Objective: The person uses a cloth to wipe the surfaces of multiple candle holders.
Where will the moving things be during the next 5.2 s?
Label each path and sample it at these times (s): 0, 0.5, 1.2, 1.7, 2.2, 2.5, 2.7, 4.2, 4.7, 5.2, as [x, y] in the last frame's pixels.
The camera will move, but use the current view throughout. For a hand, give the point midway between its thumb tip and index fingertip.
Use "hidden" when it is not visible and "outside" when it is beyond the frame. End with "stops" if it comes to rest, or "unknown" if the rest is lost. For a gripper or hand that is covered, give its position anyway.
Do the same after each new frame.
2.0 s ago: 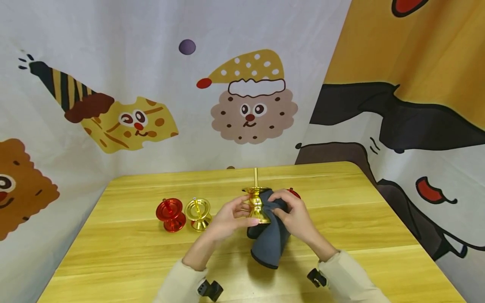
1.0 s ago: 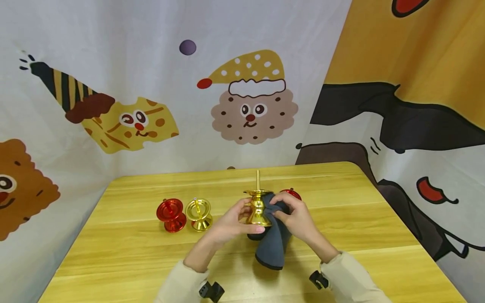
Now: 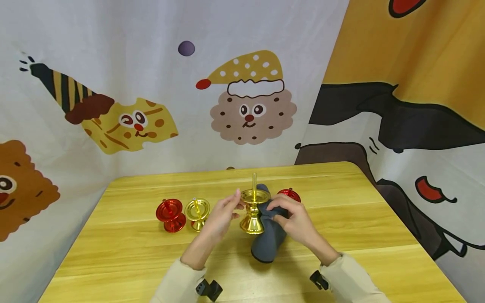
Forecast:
dark blue-gray cloth: [270, 231] [273, 221] [323, 195] [326, 206] [330, 212] [332, 216] [333, 217] [294, 208] [274, 230] [268, 234]
gold candle holder: [253, 210] [240, 200] [231, 210] [230, 212] [228, 206] stops
gold candle holder: [198, 214] [198, 214] [198, 214] [198, 214] [198, 214] [198, 214] [198, 214] [232, 211] [249, 211] [248, 215]
left hand: [247, 197] [233, 195] [227, 212] [222, 212] [214, 211] [197, 214] [186, 215] [225, 204] [246, 204] [250, 206]
right hand: [271, 215] [280, 203] [332, 176] [334, 186] [336, 192] [338, 195] [338, 197] [301, 183] [268, 201] [260, 209]

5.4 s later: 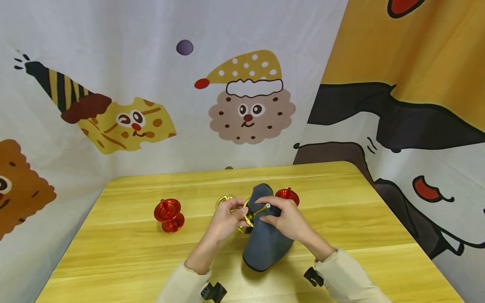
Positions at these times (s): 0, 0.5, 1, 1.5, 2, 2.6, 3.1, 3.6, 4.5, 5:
dark blue-gray cloth: [266, 235] [266, 235] [276, 229] [270, 236] [265, 238] [279, 230] [265, 236] [276, 235] [267, 236] [276, 232]
gold candle holder: [248, 216] [249, 217] [254, 216] [251, 217] [250, 220] [254, 221] [252, 211] [255, 219] [254, 207] [255, 212]
right hand: [259, 212] [261, 212] [272, 203] [264, 211] [260, 220] [277, 203] [266, 216] [268, 211] [267, 208] [267, 206]

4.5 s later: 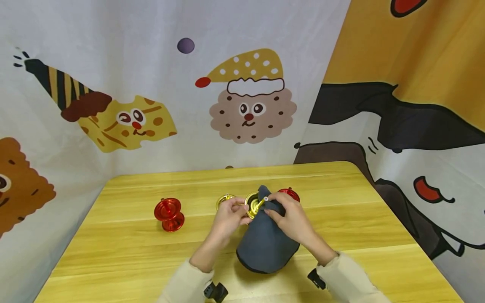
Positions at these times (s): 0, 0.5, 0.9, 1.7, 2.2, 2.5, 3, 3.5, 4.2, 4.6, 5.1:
dark blue-gray cloth: [268, 236] [277, 232] [270, 231] [272, 234] [280, 221] [271, 232] [271, 230] [275, 233] [275, 233] [274, 236] [273, 231]
gold candle holder: [255, 207] [256, 212] [255, 211] [253, 211] [245, 200] [252, 204] [257, 200] [259, 202] [257, 202] [260, 204] [257, 203]
left hand: [251, 205] [252, 207] [251, 207] [251, 207] [235, 190] [246, 192] [258, 203] [259, 208] stops
right hand: [267, 207] [268, 206] [270, 209] [270, 205] [284, 205] [274, 211] [279, 202] [279, 200] [270, 204] [276, 207] [270, 206]

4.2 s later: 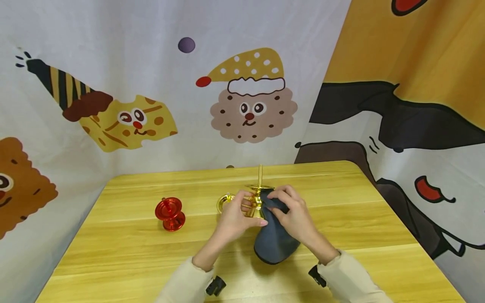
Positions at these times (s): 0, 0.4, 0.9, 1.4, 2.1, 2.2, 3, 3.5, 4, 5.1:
gold candle holder: [258, 202] [261, 203] [257, 202] [262, 204] [260, 204] [260, 204] [259, 206] [260, 205] [257, 206] [255, 215]
left hand: [262, 209] [259, 211] [263, 210] [264, 212] [258, 212] [259, 211] [260, 211] [258, 212] [260, 211] [246, 199]
right hand: [270, 204] [276, 206] [271, 205] [275, 206] [276, 207] [276, 207] [274, 208] [276, 207] [271, 210] [274, 217]

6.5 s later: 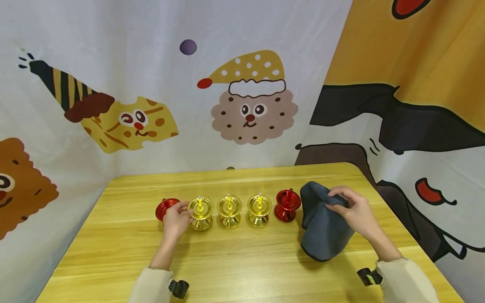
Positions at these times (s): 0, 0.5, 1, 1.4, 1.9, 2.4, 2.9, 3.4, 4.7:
dark blue-gray cloth: [325, 222] [327, 227] [327, 227] [326, 228] [328, 229] [328, 229] [329, 222] [312, 215] [269, 240]
red candle holder: [167, 210] [167, 210] [167, 210] [167, 210] [167, 210] [171, 215] [165, 213] [200, 214] [248, 219]
left hand: [192, 208] [191, 210] [190, 210] [189, 209] [158, 214] [158, 215] [154, 213] [190, 209] [246, 212]
right hand: [331, 203] [332, 205] [330, 205] [330, 206] [331, 207] [331, 207] [334, 201] [317, 193] [261, 215]

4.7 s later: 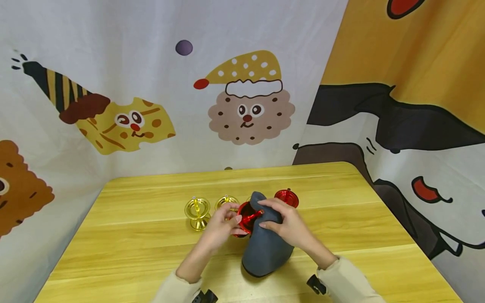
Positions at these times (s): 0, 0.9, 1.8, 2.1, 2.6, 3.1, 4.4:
dark blue-gray cloth: [267, 241] [263, 241] [271, 229] [276, 222] [268, 225] [261, 227] [272, 221]
red candle holder: [246, 220] [248, 218] [251, 207] [250, 205] [251, 199] [249, 199] [252, 199]
left hand: [243, 212] [249, 210] [250, 201] [245, 195] [252, 190] [256, 195] [252, 192]
right hand: [259, 215] [256, 218] [265, 202] [273, 192] [262, 196] [259, 199] [271, 187]

